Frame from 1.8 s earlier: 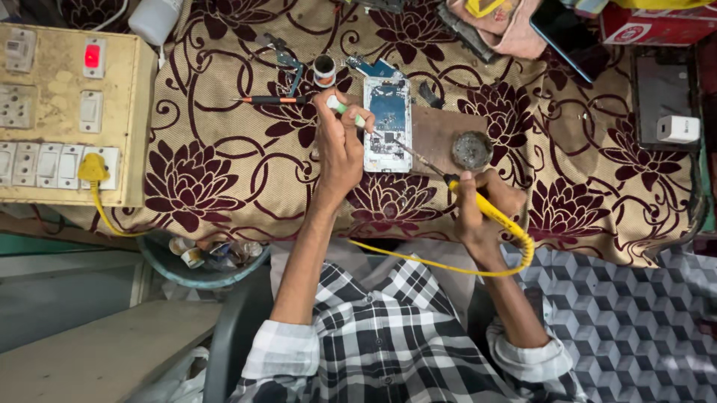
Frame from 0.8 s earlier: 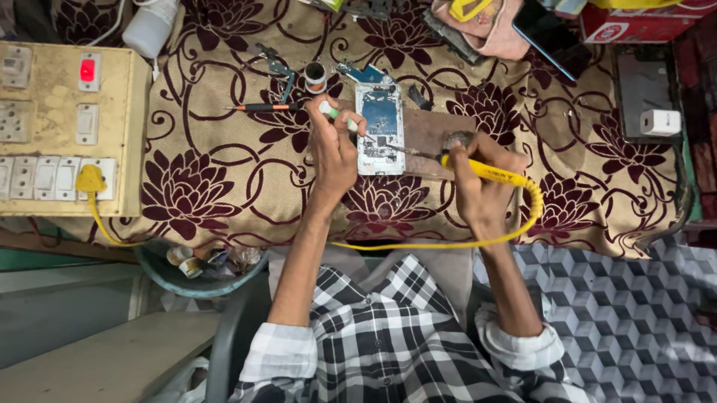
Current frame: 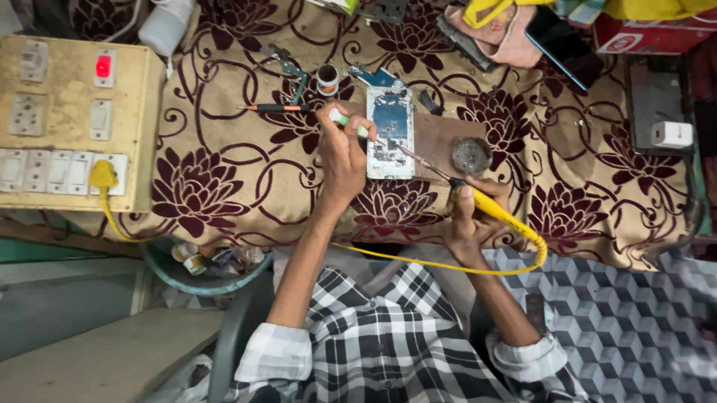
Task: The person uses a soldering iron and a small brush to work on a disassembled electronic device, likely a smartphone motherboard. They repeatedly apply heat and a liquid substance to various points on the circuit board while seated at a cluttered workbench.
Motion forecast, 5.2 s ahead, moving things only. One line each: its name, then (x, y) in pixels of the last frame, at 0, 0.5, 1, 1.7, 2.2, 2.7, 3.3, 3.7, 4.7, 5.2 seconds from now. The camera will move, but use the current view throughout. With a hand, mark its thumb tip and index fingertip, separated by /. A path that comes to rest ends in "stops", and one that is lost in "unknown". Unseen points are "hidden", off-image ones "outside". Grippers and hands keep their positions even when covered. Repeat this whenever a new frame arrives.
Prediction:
yellow soldering iron: (474, 195) (484, 196) (482, 193) (479, 197) (478, 195) (477, 203) (477, 203) (478, 202) (478, 200) (493, 194)
left hand: (353, 119)/(349, 114) (354, 123)/(352, 117) (355, 126)/(351, 117) (353, 121)/(350, 117) (354, 120)/(352, 112) (355, 119)/(351, 113) (358, 119)/(354, 112) (359, 117)/(354, 111) (358, 118)/(355, 114) (338, 114)/(340, 111)
right hand: (467, 189)/(474, 184) (486, 191)/(485, 185) (483, 188)/(483, 183) (480, 191)/(482, 189) (477, 188)/(478, 184) (479, 195)/(481, 193) (481, 195)/(480, 194) (482, 194)/(482, 196) (482, 192)/(485, 192) (499, 188)/(496, 185)

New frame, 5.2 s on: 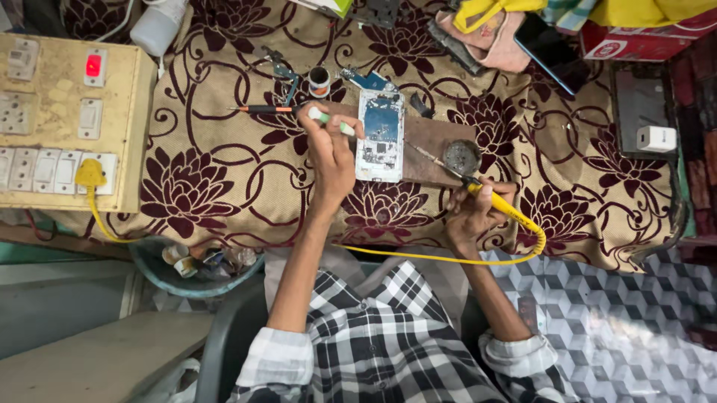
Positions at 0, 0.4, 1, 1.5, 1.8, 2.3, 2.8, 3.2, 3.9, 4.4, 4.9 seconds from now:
yellow soldering iron: (484, 194) (489, 192) (483, 186) (471, 190) (472, 187) (468, 185) (472, 185) (481, 187) (483, 186) (487, 201) (485, 202)
green and white screwdriver: (336, 124) (360, 103) (360, 115) (366, 118) (364, 115) (364, 113) (365, 112) (333, 88) (346, 135) (353, 131) (347, 131)
opened white smartphone: (380, 135) (380, 135) (380, 135) (380, 135) (380, 135) (380, 135) (380, 135) (380, 135) (393, 154) stops
left hand: (330, 114)/(333, 110) (357, 96)/(362, 91) (356, 108)/(367, 101) (365, 110)/(370, 97) (362, 108)/(367, 95) (363, 109)/(367, 93) (366, 110)/(369, 93) (340, 89)/(345, 79) (372, 150)/(353, 137) (384, 154)/(374, 154) (355, 134)/(350, 157)
right hand: (490, 187)/(487, 185) (494, 188)/(492, 183) (485, 178)/(483, 179) (467, 181)/(472, 180) (469, 178)/(474, 178) (466, 178)/(472, 176) (470, 176)/(474, 176) (481, 180)/(483, 178) (481, 176)/(482, 176) (488, 192)/(484, 192) (487, 194)/(484, 193)

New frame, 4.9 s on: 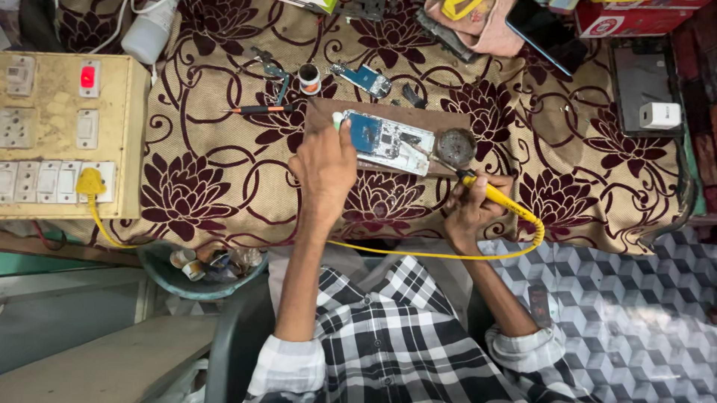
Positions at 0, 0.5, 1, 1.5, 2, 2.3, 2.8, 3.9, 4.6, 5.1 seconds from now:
yellow soldering iron: (483, 188) (478, 186) (521, 180) (529, 176) (546, 190) (570, 207) (518, 220) (511, 212) (508, 218) (505, 224)
green and white screwdriver: (337, 122) (337, 142) (361, 130) (339, 136) stops
round metal solder tin: (455, 148) (455, 148) (455, 148) (455, 148) (455, 148) (469, 144) (453, 142) (424, 160) (424, 162) (417, 158)
left hand: (347, 125)/(344, 149) (364, 147)/(330, 157) (352, 144)/(372, 128) (309, 159)/(341, 144) (421, 185)/(399, 130) (479, 172)/(464, 120) (457, 163)/(445, 120) (437, 175)/(414, 141) (433, 179)/(412, 142) (434, 169)/(409, 139)
right hand: (484, 180)/(481, 179) (476, 178)/(477, 179) (529, 172)/(527, 173) (537, 169)/(535, 168) (555, 181)/(552, 183) (581, 201)/(575, 200) (518, 219)/(528, 212) (513, 203)/(522, 202) (513, 212)/(521, 209) (507, 213)/(506, 216)

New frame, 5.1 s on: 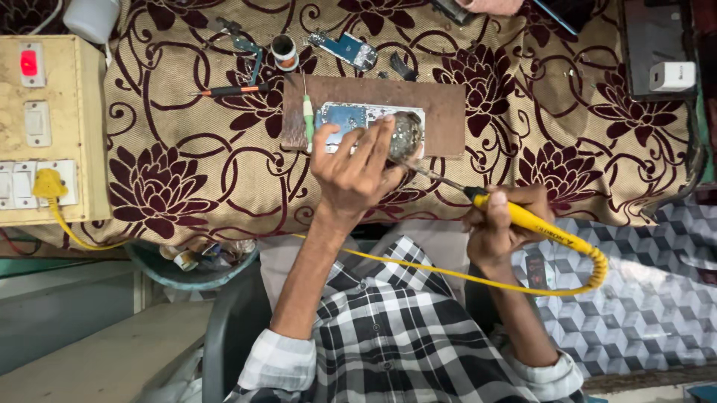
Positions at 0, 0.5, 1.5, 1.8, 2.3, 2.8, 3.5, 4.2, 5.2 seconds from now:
yellow soldering iron: (499, 207) (505, 189) (510, 203) (542, 208) (561, 193) (491, 165) (482, 168) (475, 157) (479, 150)
green and white screwdriver: (308, 115) (308, 115) (308, 115) (308, 115) (308, 115) (308, 115) (302, 110) (354, 160) (367, 114)
opened white smartphone: (369, 123) (369, 123) (369, 123) (369, 123) (369, 123) (369, 129) (365, 139) (378, 127) (378, 127)
round metal solder tin: (402, 135) (406, 137) (405, 142) (438, 124) (456, 119) stops
left hand: (422, 147)/(393, 114) (423, 150)/(396, 118) (419, 157)/(391, 125) (460, 142)/(422, 97) (452, 147)/(418, 97) (327, 133)/(300, 136) (316, 125)/(305, 129) (347, 170)/(346, 159) (367, 138)/(363, 121)
right hand: (502, 196)/(500, 198) (507, 179)/(510, 182) (513, 191)/(515, 195) (559, 200)/(558, 200) (585, 207)/(569, 184) (500, 160)/(484, 151) (491, 158)/(479, 160) (476, 146)/(473, 149) (475, 138)/(474, 144)

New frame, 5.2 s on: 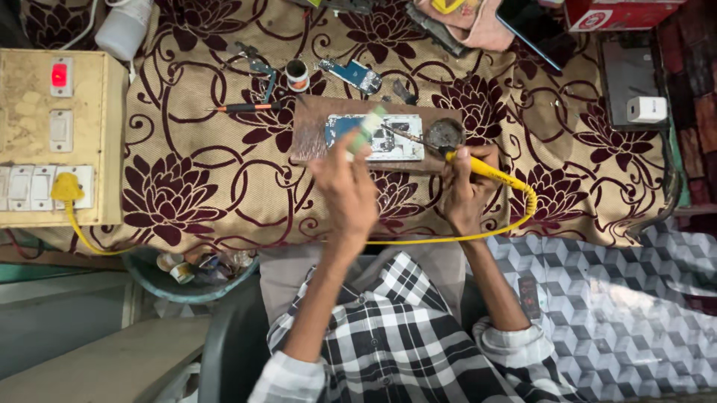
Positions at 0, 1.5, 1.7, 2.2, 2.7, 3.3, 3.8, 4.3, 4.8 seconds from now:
yellow soldering iron: (467, 162) (479, 172) (476, 170) (473, 168) (476, 169) (486, 167) stops
green and white screwdriver: (366, 128) (351, 103) (353, 103) (357, 104) (346, 102) stops
left hand: (366, 150)/(362, 136) (352, 98)/(354, 96) (357, 98)/(362, 96) (355, 105)/(359, 97) (347, 100)/(352, 95) (351, 99)/(355, 93) (348, 101)/(355, 93) (352, 103)/(359, 95) (347, 92)/(353, 96)
right hand: (463, 151)/(463, 158) (484, 164)/(475, 163) (477, 161)/(470, 164) (476, 154)/(466, 155) (473, 157)/(477, 159) (488, 155)/(478, 161) (484, 154)/(474, 163) (486, 149)/(477, 159) (482, 154)/(471, 164)

